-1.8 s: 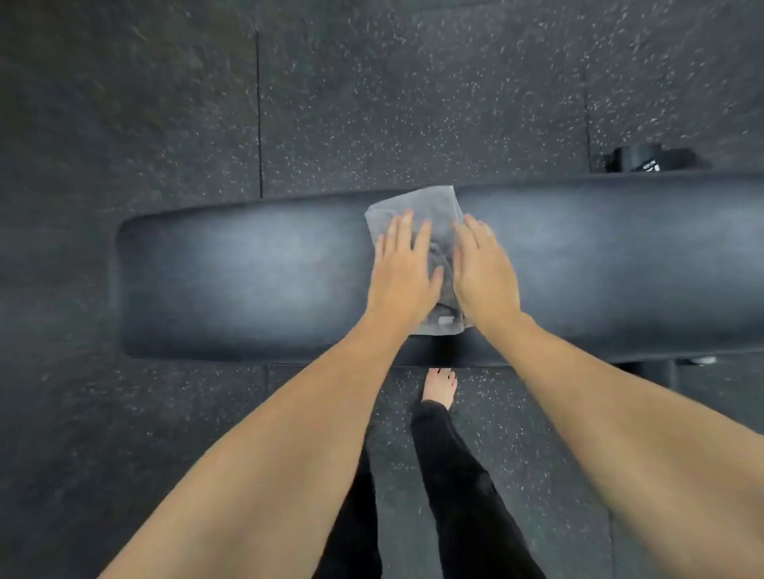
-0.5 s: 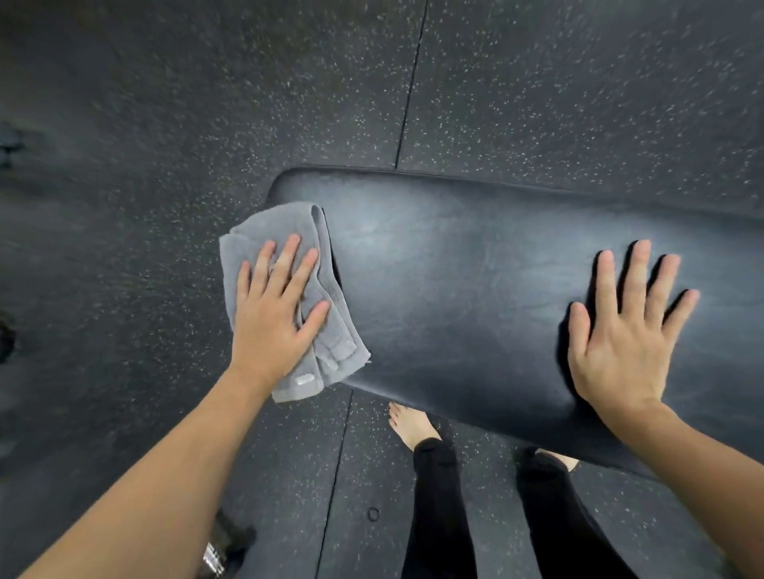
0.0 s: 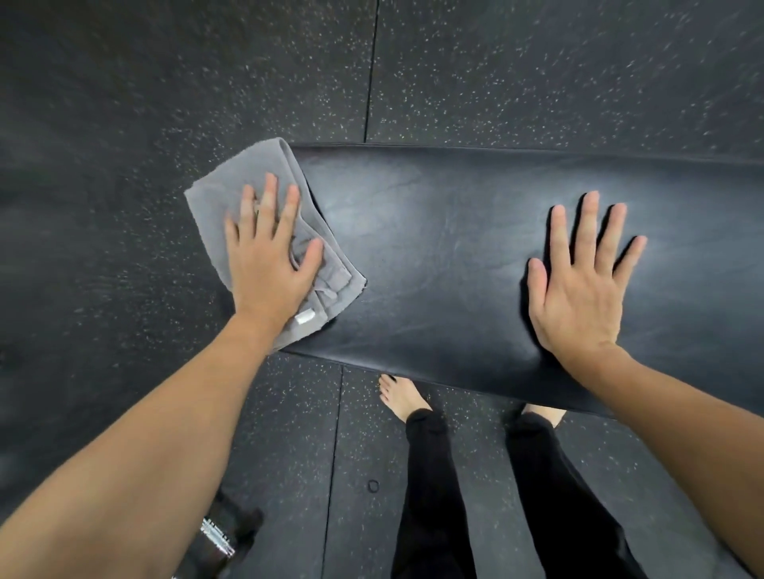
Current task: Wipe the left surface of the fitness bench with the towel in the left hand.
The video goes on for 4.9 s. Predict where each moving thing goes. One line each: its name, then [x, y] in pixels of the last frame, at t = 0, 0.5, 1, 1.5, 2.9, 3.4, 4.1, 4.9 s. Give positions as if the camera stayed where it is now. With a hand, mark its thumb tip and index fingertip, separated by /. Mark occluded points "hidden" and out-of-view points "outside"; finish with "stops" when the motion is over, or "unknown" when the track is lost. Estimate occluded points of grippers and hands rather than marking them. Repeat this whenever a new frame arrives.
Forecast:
gray towel: [275, 239] [462, 319] [613, 300] [611, 300] outside [748, 270] outside outside
left hand: [313, 237]/[288, 186] [504, 338]/[503, 282] [666, 315]/[669, 254] [654, 314]/[663, 253] outside outside outside outside
right hand: [541, 257]/[569, 209] [541, 257]/[567, 208] [762, 267]/outside outside outside outside outside outside

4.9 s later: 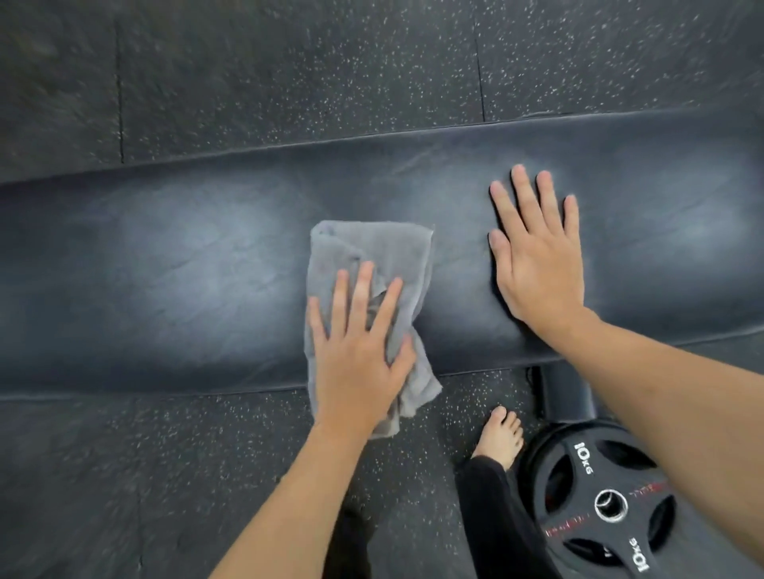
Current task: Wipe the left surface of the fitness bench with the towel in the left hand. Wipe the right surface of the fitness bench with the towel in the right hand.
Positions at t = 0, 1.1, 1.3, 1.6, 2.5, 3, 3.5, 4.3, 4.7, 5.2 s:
gray towel: [370, 322] [472, 246] [476, 242] [515, 170] [665, 263] [622, 174] [721, 160] [760, 296] [722, 163] [686, 162]
left hand: [404, 331]/[390, 277] [509, 241]/[497, 193] [508, 241]/[496, 193] [558, 160]/[536, 118] [542, 189]/[524, 142] [506, 192]/[491, 141] [499, 192]/[490, 139] [510, 194]/[497, 142] [527, 203]/[533, 152] [525, 200]/[532, 152]
right hand: [501, 227]/[505, 183] [683, 198]/[709, 146] [682, 204]/[709, 155] [688, 202]/[711, 154] [732, 200]/[750, 152] [573, 156]/[585, 115] [701, 92]/[692, 111] [737, 282]/[762, 253] [748, 87]/[719, 102] [637, 140]/[635, 108]

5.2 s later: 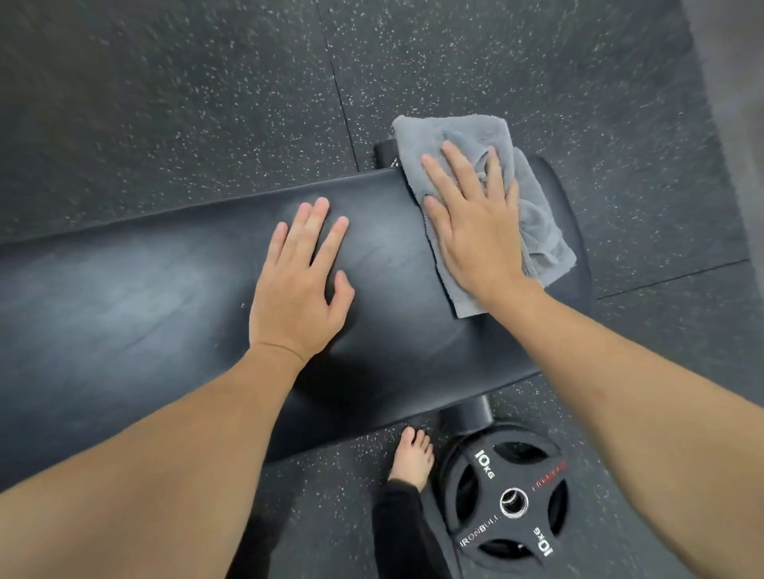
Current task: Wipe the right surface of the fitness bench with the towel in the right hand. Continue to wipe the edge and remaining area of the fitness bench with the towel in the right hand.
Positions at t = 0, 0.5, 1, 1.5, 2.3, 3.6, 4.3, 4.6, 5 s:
gray towel: [480, 212] [312, 226] [65, 268] [16, 270] outside outside outside outside outside
left hand: [334, 268]/[335, 216] [92, 276]/[82, 231] outside outside outside outside outside outside outside
right hand: [432, 196]/[431, 160] [247, 196]/[258, 175] outside/[4, 250] outside outside outside outside outside outside

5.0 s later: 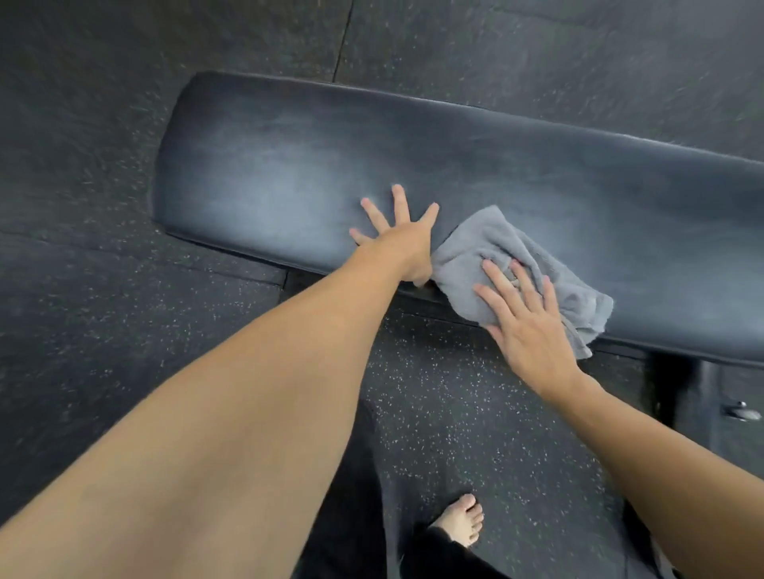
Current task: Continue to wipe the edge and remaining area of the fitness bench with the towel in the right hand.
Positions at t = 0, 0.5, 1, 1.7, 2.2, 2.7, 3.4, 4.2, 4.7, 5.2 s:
gray towel: [522, 283] [564, 289] [703, 318] [735, 289] [738, 332] outside outside outside outside outside
left hand: [412, 274]/[431, 200] [507, 331]/[502, 222] [626, 331]/[574, 208] [626, 328]/[572, 207] [625, 331]/[575, 207] [681, 331]/[634, 216] outside/[760, 205] unknown
right hand: [490, 320]/[486, 282] [521, 328]/[542, 270] [643, 367]/[685, 302] [682, 291]/[709, 242] [719, 373]/[753, 313] outside outside outside outside outside

